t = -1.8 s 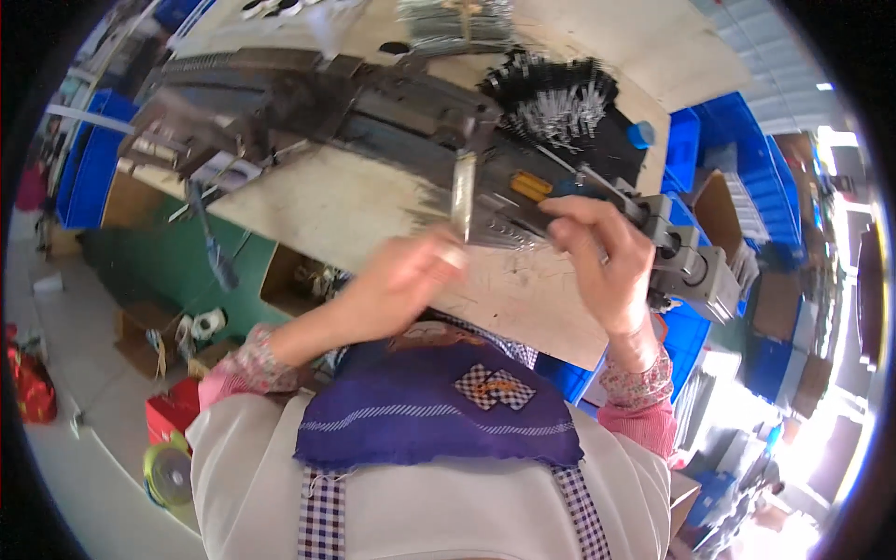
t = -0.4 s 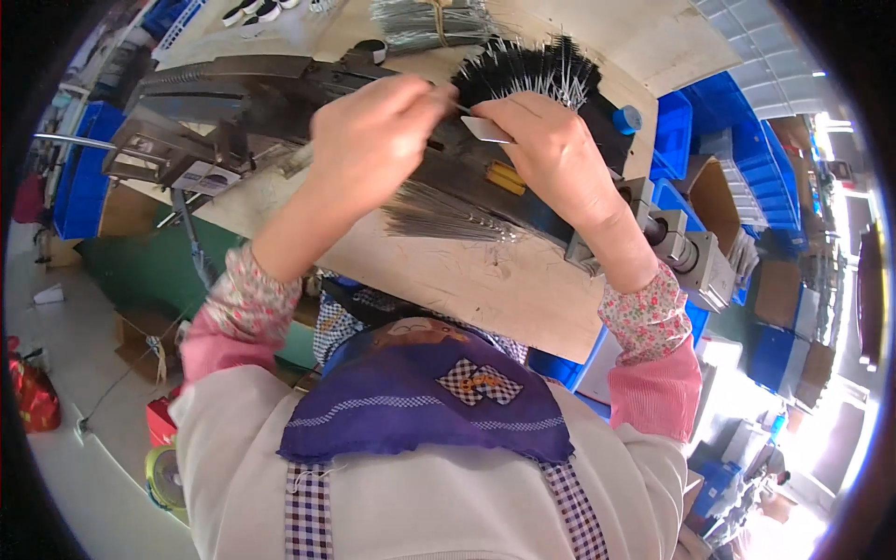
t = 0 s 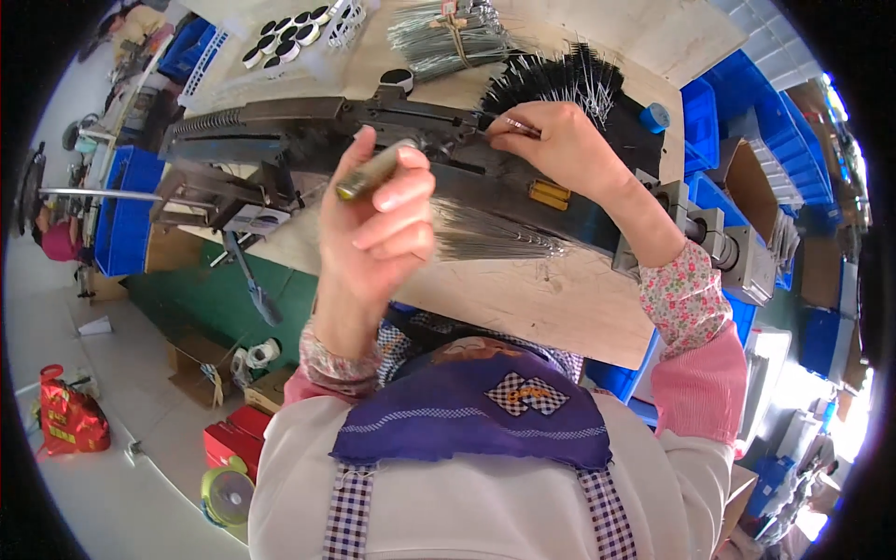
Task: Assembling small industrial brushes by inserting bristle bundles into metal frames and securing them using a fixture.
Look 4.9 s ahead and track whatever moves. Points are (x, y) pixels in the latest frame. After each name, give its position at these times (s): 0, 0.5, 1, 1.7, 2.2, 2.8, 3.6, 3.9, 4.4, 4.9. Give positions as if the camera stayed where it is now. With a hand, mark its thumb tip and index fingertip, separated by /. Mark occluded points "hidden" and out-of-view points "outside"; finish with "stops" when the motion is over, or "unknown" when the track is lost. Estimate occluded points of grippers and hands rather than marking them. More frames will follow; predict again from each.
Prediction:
yellow bristle holder tray: (549, 195) (549, 195) (566, 249) (511, 141) (522, 144) (505, 143) stops
small flat metal scraper plate: (521, 127) (509, 176) hidden hidden hidden (515, 138) (513, 130) (507, 133) (499, 137) (517, 133)
silver taped clamp lever: (372, 171) (447, 209) (458, 210) stops
wire brush stem: (484, 133) (511, 143) (541, 155) stops
left hand: (363, 136)/(401, 157) (430, 214)/(428, 220) (316, 206)/(335, 205) (513, 147)/(526, 173) (479, 127)/(550, 144) (446, 137)/(511, 135) (439, 139)/(506, 138) (443, 136)/(510, 135) (443, 140)/(507, 139) (444, 135)/(511, 133)
right hand: (499, 140)/(496, 127) (523, 167)/(503, 150) (586, 231)/(590, 225) (538, 142)/(520, 125) (555, 130)/(544, 111) (539, 142)/(531, 131) (541, 133)/(530, 122) (535, 138)/(524, 128) (535, 142)/(521, 129) (545, 140)/(532, 127)

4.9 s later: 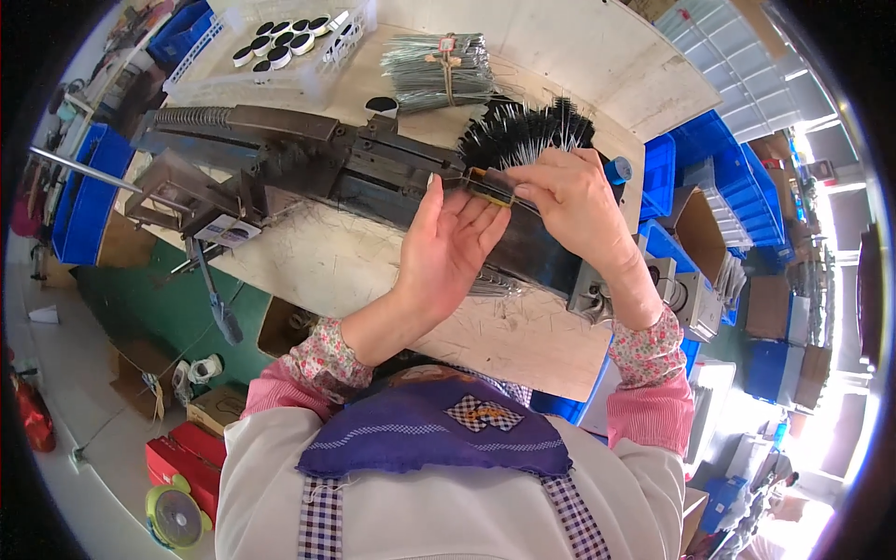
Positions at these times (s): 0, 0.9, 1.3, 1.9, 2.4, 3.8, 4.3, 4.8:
yellow bristle holder tray: (490, 188) (489, 205) (507, 233) (507, 233) (507, 233) (507, 233) (507, 233) (507, 226)
small flat metal scraper plate: (500, 179) hidden hidden (565, 322) hidden (537, 185) (495, 189) (561, 229)
silver taped clamp lever: (441, 247) (441, 247) (441, 247) (441, 247) (441, 247) (441, 247) (432, 220) (432, 240)
blue-gray grip lever: (224, 319) (224, 319) (224, 319) (184, 304) (224, 319) stops
wire brush stem: hidden hidden hidden (540, 311) hidden (503, 185) (479, 180) (500, 201)
left hand: (433, 173)/(494, 178) (461, 188)/(487, 194) (449, 295)/(486, 283) (202, 305)/(164, 289) (439, 320)/(447, 312) (465, 179)/(467, 175) (431, 229)/(441, 226) (274, 212)/(296, 226)
right hand: (525, 189)/(515, 176) (521, 262)/(515, 240) (482, 343)/(486, 333) (545, 320)/(556, 311) (572, 293)/(570, 274) (504, 191)/(507, 180) (476, 189)/(481, 179) (512, 226)/(517, 216)

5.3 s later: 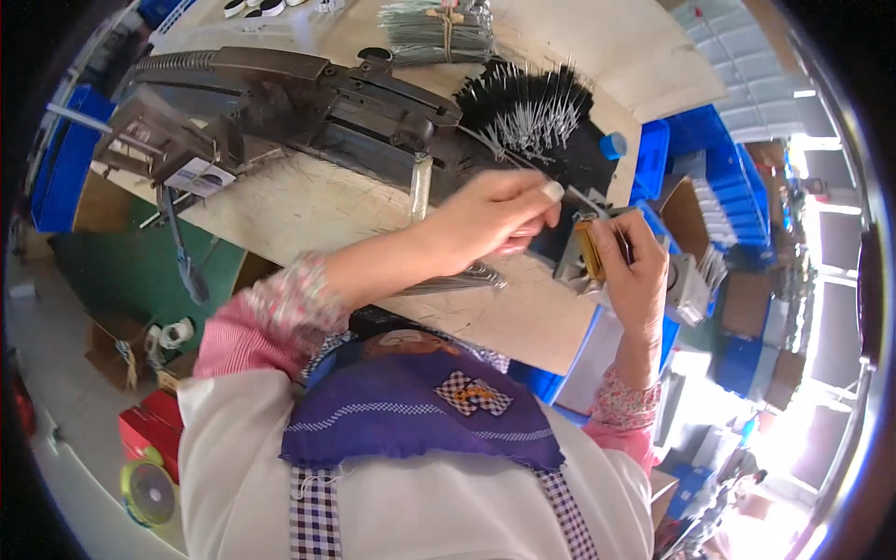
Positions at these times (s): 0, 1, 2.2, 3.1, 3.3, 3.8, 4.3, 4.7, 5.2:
yellow bristle holder tray: (589, 249) (508, 150) (493, 142) (487, 140) (486, 137) (511, 197) (491, 206) stops
small flat metal scraper plate: (624, 246) hidden (504, 136) (510, 132) (507, 162) (500, 225) (493, 273) (589, 267) (533, 184)
blue-gray grip lever: (192, 279) (192, 279) (192, 279) (192, 279) (192, 279) (192, 279) (143, 275) (202, 272) (202, 272)
wire brush stem: (493, 148) (493, 148) (493, 148) (493, 148) (493, 148) (493, 148) (493, 148) (493, 148) (511, 157)
wire brush stem: hidden hidden hidden hidden hidden hidden hidden (525, 269) (496, 210)
left hand: (536, 187)/(532, 217) (480, 125)/(527, 153) (436, 116)/(506, 139) (421, 118)/(492, 137) (427, 112)/(482, 146) (501, 184)/(511, 188) (157, 264)/(114, 251) (419, 283)/(400, 205) (478, 226)/(485, 245)
right hand: (591, 229)/(604, 238) (535, 142)/(525, 132) (532, 146)/(524, 135) (537, 156)/(531, 131) (522, 172)/(524, 153) (490, 290)/(485, 278) (491, 278)/(487, 264) (556, 254)/(559, 240) (549, 191)/(545, 172)

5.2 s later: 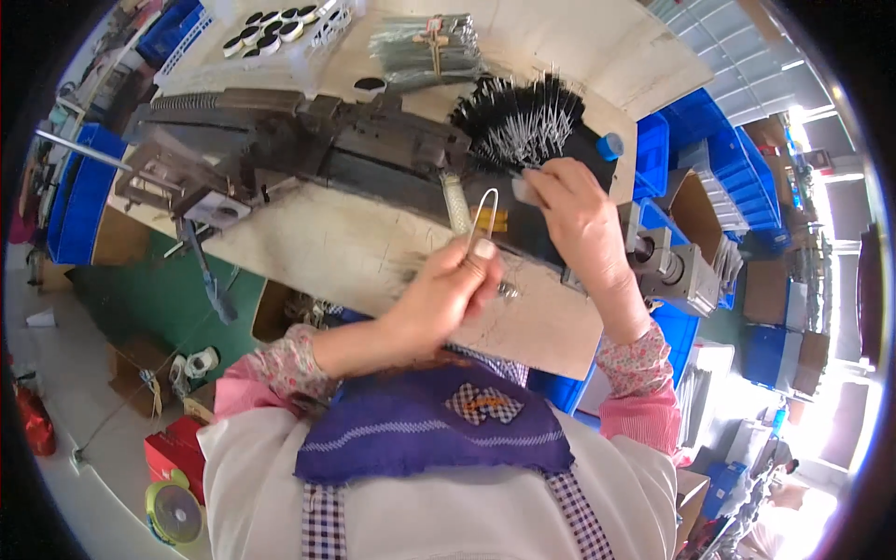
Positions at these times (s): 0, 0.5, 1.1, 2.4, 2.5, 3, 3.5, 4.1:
yellow bristle holder tray: (490, 220) (490, 220) (490, 220) (489, 213) (490, 202) (598, 227) (488, 163) (482, 158)
small flat metal scraper plate: (526, 190) (561, 112) (506, 172) hidden hidden (634, 225) (598, 172) (549, 115)
wire brush stem: (504, 167) (540, 99) hidden hidden hidden hidden hidden hidden
wire brush stem: (484, 217) (484, 189) (483, 155) stops
left hand: (476, 236)/(485, 254) (472, 262)/(467, 271) (434, 156)/(443, 152) (266, 196)/(295, 211) (264, 187)/(289, 198) (547, 206)/(540, 232) (484, 165)/(494, 185) (425, 132)/(502, 159)
right hand: (543, 195)/(536, 177) (552, 119)/(562, 122) (506, 171)/(498, 154) (500, 218)/(494, 203) (505, 201)/(504, 187) (607, 213)/(612, 214) (505, 161)/(491, 149) (553, 141)/(546, 108)

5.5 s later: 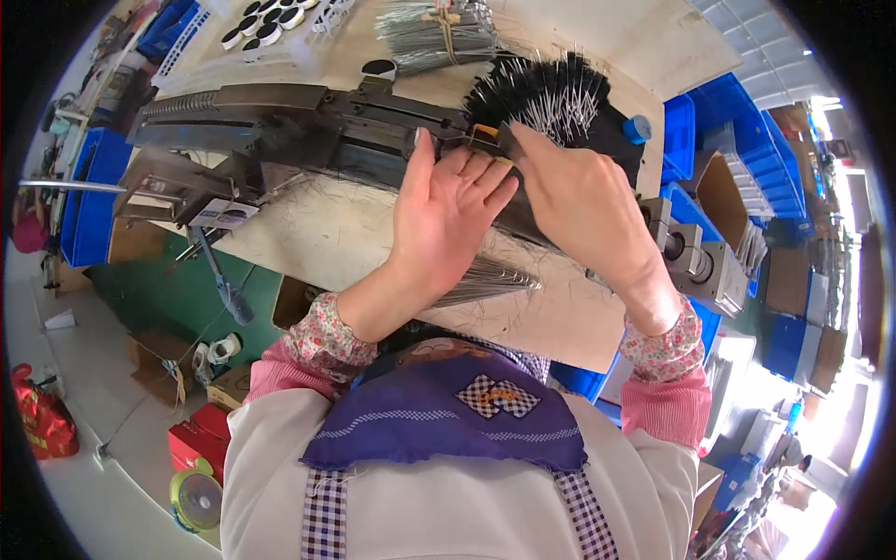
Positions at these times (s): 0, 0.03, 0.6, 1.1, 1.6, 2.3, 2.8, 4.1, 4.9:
yellow bristle holder tray: (489, 144) (487, 143) (519, 184) (523, 215) (523, 215) (523, 215) (523, 215) (515, 218) (624, 246)
small flat metal scraper plate: (507, 140) (505, 139) (516, 231) (520, 286) (597, 255) (536, 190) (591, 115) hidden hidden
silver taped clamp lever: (449, 211) (449, 211) (449, 211) (449, 211) (449, 211) (393, 162) (441, 205) stops
blue-gray grip lever: (234, 302) (234, 302) (234, 302) (207, 292) (231, 302) stops
wire brush stem: (502, 164) (502, 164) (502, 164) (502, 164) (502, 164) (519, 154) (559, 117) hidden hidden
wire brush stem: hidden hidden hidden hidden (528, 274) (556, 220) (571, 187) (527, 164) (527, 164)
left hand: (418, 130)/(498, 140) (419, 129)/(499, 140) (501, 167)/(515, 176) (215, 288)/(168, 272) (474, 311)/(453, 227) (334, 160)/(353, 149) (560, 198)/(553, 212) (277, 194)/(307, 204) (526, 160)/(529, 188)
right hand: (532, 161)/(523, 129) (533, 168)/(525, 132) (547, 287)/(535, 267) (524, 293)/(520, 278) (562, 250)/(560, 244) (568, 193)/(556, 171) (574, 136)/(584, 130) (526, 229)/(506, 206) (640, 234)/(640, 224)

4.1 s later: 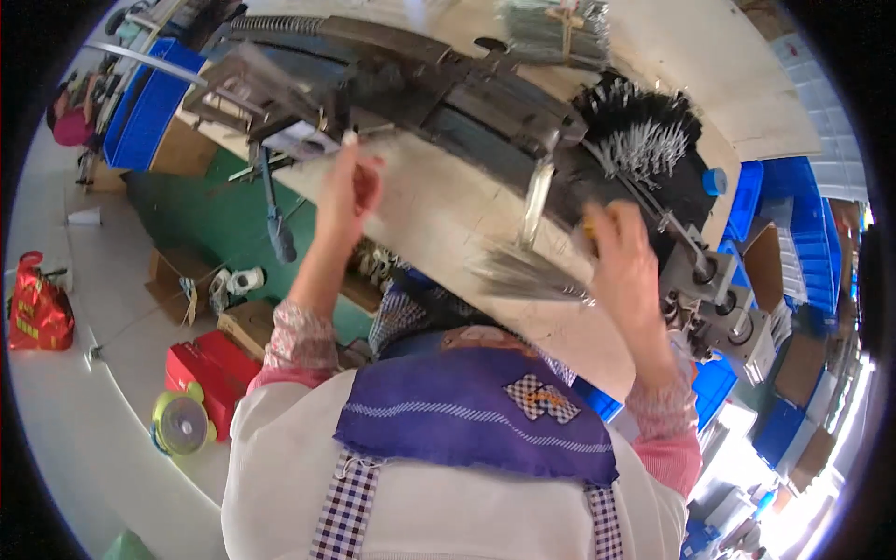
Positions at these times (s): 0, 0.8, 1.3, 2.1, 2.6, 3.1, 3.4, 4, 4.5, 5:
yellow bristle holder tray: (589, 228) (686, 284) (615, 164) (602, 159) (601, 156) (599, 155) (603, 155) (602, 154) (597, 149) (608, 205)
small flat metal scraper plate: hidden hidden (655, 137) (622, 162) (620, 155) (607, 148) (612, 149) (639, 144) (622, 194) (610, 225)
left hand: (350, 141)/(379, 159) (617, 176)/(613, 203) (600, 159)/(606, 187) (538, 131)/(606, 158) (545, 128)/(612, 155) (536, 122)/(603, 145) (541, 117)/(607, 146) (539, 125)/(604, 153) (555, 118)/(600, 151) (580, 210)/(597, 212)
right hand: (596, 241)/(584, 214) (703, 278)/(705, 268) (632, 161)/(619, 149) (643, 178)/(639, 165) (649, 177)/(638, 158) (633, 165)/(621, 149) (634, 169)/(626, 150) (652, 177)/(651, 148) (614, 202)/(624, 167) (611, 244)/(629, 225)

